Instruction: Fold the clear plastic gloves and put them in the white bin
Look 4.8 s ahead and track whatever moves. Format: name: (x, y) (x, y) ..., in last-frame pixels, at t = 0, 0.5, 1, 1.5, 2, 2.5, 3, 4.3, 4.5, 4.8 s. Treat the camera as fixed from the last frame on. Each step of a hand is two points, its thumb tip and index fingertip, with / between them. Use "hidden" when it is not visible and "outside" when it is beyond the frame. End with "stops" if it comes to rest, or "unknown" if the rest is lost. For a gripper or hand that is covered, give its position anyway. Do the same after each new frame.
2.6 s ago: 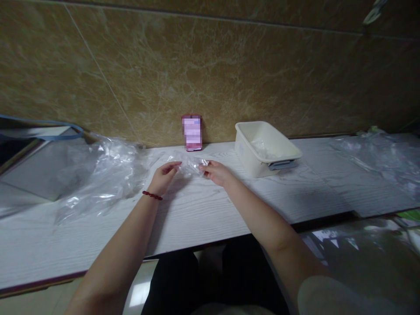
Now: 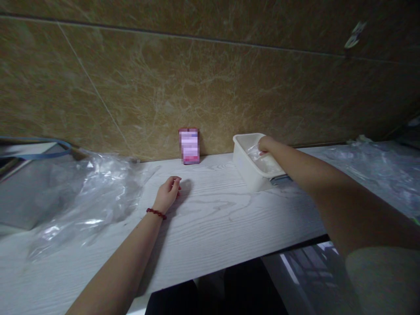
clear plastic glove: hidden hidden hidden hidden hidden hidden hidden (181, 188) (188, 185) (196, 177)
left hand: (179, 180)/(182, 181) (180, 180)/(182, 182) (181, 180)/(183, 183) (176, 184)/(178, 184) (72, 198)/(80, 187) (49, 229)/(57, 216) (59, 182)/(65, 180) unknown

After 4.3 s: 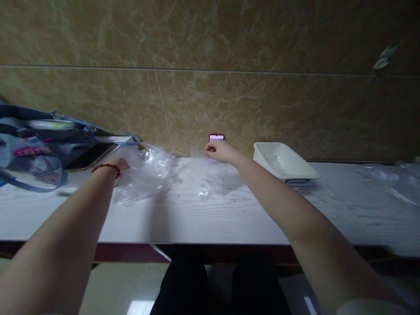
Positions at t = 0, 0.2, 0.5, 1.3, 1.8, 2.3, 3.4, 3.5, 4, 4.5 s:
clear plastic glove: (210, 174) (216, 172) (221, 168) (216, 151) (222, 160) (221, 138) (218, 192) (218, 192) stops
right hand: (206, 153)/(205, 154) (211, 151)/(211, 152) (212, 148)/(212, 147) (231, 137)/(230, 137) (233, 145)/(234, 145) (233, 131)/(234, 129) (223, 191)/(220, 184) (221, 195)/(218, 186) (235, 187)/(227, 177) (221, 191)/(218, 184)

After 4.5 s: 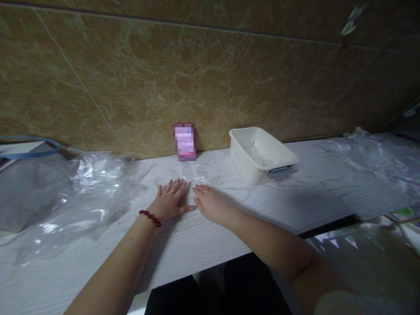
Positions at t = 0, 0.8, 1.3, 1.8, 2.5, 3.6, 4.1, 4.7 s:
clear plastic glove: (194, 193) (196, 191) (197, 193) (198, 192) (204, 189) (204, 190) stops
right hand: (196, 197)/(192, 188) (219, 178)/(220, 176) (219, 177)/(219, 177) (214, 174)/(216, 167) (215, 175)/(214, 164) (214, 191)/(208, 188) (212, 191)/(207, 186) (213, 197)/(206, 188)

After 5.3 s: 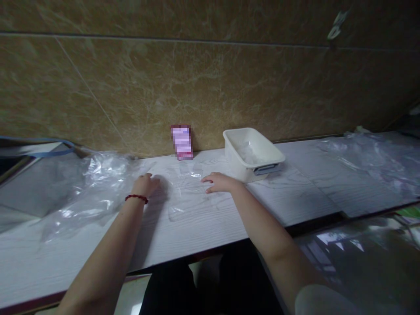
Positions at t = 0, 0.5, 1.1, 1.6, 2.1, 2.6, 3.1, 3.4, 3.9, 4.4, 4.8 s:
clear plastic glove: (190, 191) (186, 191) (186, 193) (187, 193) (187, 193) (187, 193) (187, 192) (187, 192) (187, 191) (188, 194) (184, 200)
left hand: (158, 179)/(150, 175) (162, 176)/(162, 177) (164, 178)/(166, 176) (168, 185)/(172, 179) (169, 184)/(173, 177) (165, 182)/(167, 178) (172, 187)/(172, 177) (171, 188)/(171, 177) (164, 195)/(168, 190) (171, 215)/(174, 214) (163, 220)/(166, 220)
right hand: (207, 193)/(201, 182) (191, 178)/(188, 173) (183, 176)/(178, 177) (182, 179)/(179, 180) (181, 178)/(176, 179) (180, 179)/(176, 178) (195, 175)/(188, 174) (188, 180)/(185, 177) (207, 196)/(202, 191) (213, 212)/(205, 199) (203, 213)/(194, 196)

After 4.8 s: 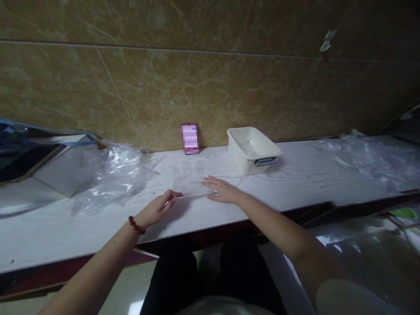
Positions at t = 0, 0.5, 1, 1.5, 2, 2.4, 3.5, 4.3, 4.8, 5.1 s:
clear plastic glove: (193, 186) (193, 192) (195, 186) (195, 182) (194, 181) (195, 179) (198, 179) stops
left hand: (176, 200)/(178, 201) (177, 211)/(180, 208) (181, 185)/(181, 186) (182, 176)/(181, 178) (184, 174)/(181, 171) (184, 171)/(182, 165) (197, 185)/(198, 175) (204, 195)/(203, 181) (202, 194)/(203, 183) (203, 191)/(201, 178)
right hand: (209, 198)/(201, 184) (211, 203)/(203, 201) (210, 181)/(209, 181) (210, 171)/(211, 175) (208, 172)/(210, 176) (211, 174)/(212, 175) (200, 178)/(201, 171) (213, 187)/(212, 182) (211, 191)/(211, 192) (210, 187)/(209, 187)

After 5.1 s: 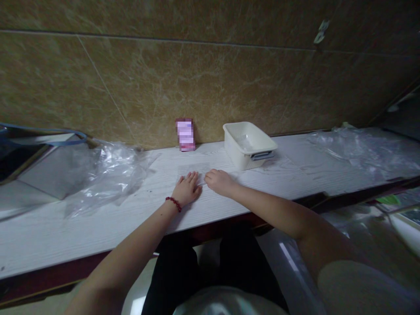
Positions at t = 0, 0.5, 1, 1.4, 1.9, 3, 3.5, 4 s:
clear plastic glove: (198, 176) (198, 168) (194, 169) (195, 173) (196, 169) (194, 165) (196, 167) (216, 150)
left hand: (201, 187)/(199, 175) (190, 164)/(199, 165) (185, 165)/(193, 162) (186, 169)/(190, 162) (179, 163)/(183, 163) (185, 170)/(184, 159) (187, 173)/(187, 159) (204, 156)/(203, 145)
right hand: (207, 182)/(207, 183) (209, 169)/(215, 154) (201, 168)/(202, 169) (204, 167)/(200, 164) (205, 165)/(205, 164) (204, 165)/(205, 164) (208, 163)/(210, 164) (228, 142)/(230, 143)

